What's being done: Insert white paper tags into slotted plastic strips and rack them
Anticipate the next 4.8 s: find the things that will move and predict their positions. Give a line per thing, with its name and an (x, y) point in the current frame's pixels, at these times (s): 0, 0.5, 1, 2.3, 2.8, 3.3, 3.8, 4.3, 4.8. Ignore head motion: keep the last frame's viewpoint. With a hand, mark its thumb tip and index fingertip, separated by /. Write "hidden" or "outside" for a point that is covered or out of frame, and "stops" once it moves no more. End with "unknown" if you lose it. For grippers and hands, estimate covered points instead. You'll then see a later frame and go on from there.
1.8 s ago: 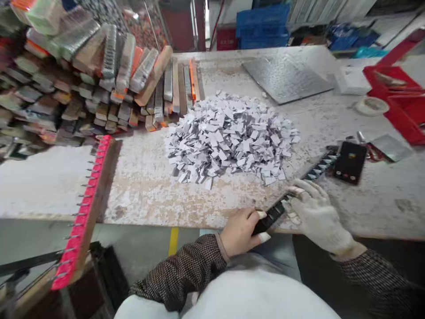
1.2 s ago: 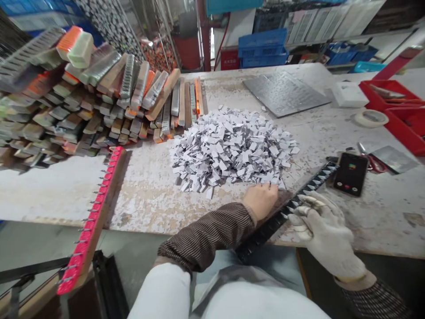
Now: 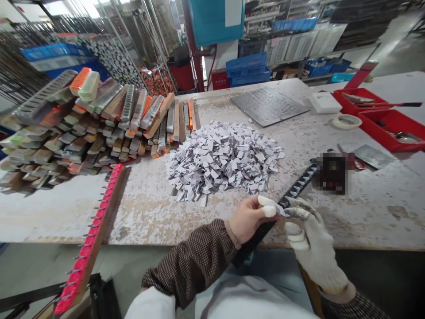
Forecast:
black slotted plastic strip: (282, 206) (282, 206) (282, 206) (275, 215) stops
white paper tag: (282, 211) (280, 244) (273, 253) hidden hidden hidden hidden hidden hidden
white paper tag: hidden hidden hidden hidden (267, 218) (279, 249) (261, 255) (268, 234) hidden
left hand: (281, 209)/(271, 208) (281, 252)/(254, 252) (281, 262)/(255, 264) (256, 189)/(256, 188) (267, 224)/(260, 227) (283, 265)/(258, 263) (273, 267)/(256, 262) (264, 261)/(253, 239) (262, 238)/(250, 224)
right hand: (290, 220)/(289, 208) (292, 234)/(280, 224) unknown

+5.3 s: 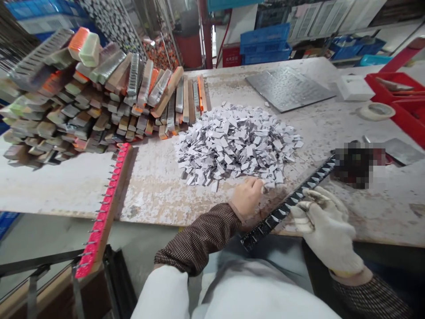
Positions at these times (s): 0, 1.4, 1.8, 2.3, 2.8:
black slotted plastic strip: (290, 203) (282, 209) (290, 201) (283, 206) hidden
white paper tag: (263, 188) (274, 252) hidden hidden hidden
left hand: (259, 189)/(260, 190) (281, 264)/(267, 260) (269, 249)/(256, 231) (251, 221)/(241, 206) (223, 145)/(216, 132)
right hand: (292, 209)/(298, 210) (278, 245)/(277, 253) (271, 223)/(271, 225) (281, 205)/(280, 195) (224, 132)/(228, 123)

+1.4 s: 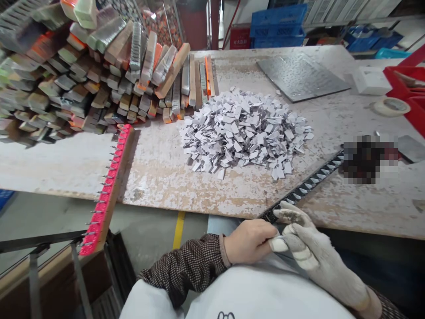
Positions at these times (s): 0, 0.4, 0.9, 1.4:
black slotted plastic strip: (292, 197) (299, 189) (291, 195) hidden
left hand: (289, 248)/(272, 244) (273, 235)/(259, 218) (256, 208)/(247, 193) (231, 131)/(224, 117)
right hand: (287, 231)/(284, 238) (276, 211)/(277, 212) (288, 194)/(288, 184) (232, 118)/(237, 108)

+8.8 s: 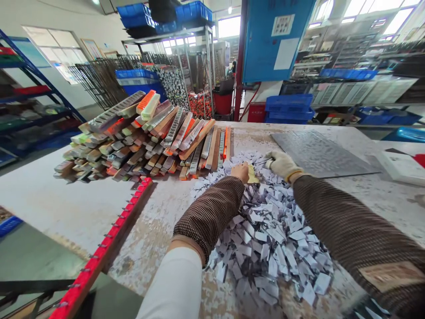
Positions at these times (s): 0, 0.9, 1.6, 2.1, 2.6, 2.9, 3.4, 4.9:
black slotted plastic strip: (372, 308) (372, 308) (372, 308) (372, 308) (372, 308) (372, 308) outside outside
pile of white paper tags: (269, 222) (265, 207) stops
white paper tag: hidden hidden (319, 298) outside outside outside outside hidden
left hand: (253, 173)/(248, 168) (264, 220)/(267, 216) (309, 304)/(302, 267) outside outside outside outside outside
right hand: (259, 167)/(263, 163) outside unknown

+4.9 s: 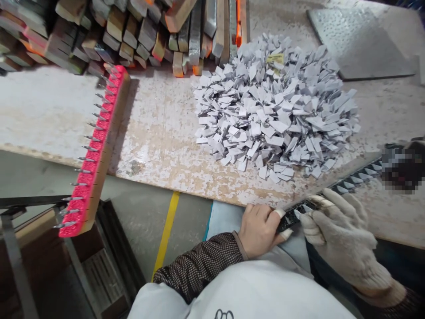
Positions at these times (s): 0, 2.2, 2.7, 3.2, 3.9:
black slotted plastic strip: (337, 189) (363, 171) (363, 171) (363, 171) (352, 170)
white paper tag: hidden (333, 195) (345, 233) (334, 239) hidden
left hand: (292, 231)/(279, 214) (327, 200)/(324, 194) (361, 249)/(308, 238) (351, 259)/(300, 246) (291, 213)/(282, 199)
right hand: (298, 214)/(307, 220) (345, 208)/(330, 201) (362, 230)/(351, 240) unknown

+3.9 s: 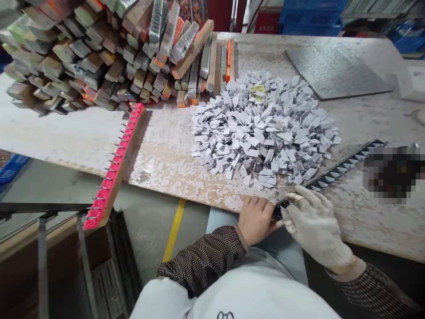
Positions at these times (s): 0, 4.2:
orange plastic strip: (230, 59) (248, 36)
left hand: (279, 221)/(271, 207) (239, 60)/(233, 46)
right hand: (284, 207)/(285, 209) (299, 208)/(301, 201)

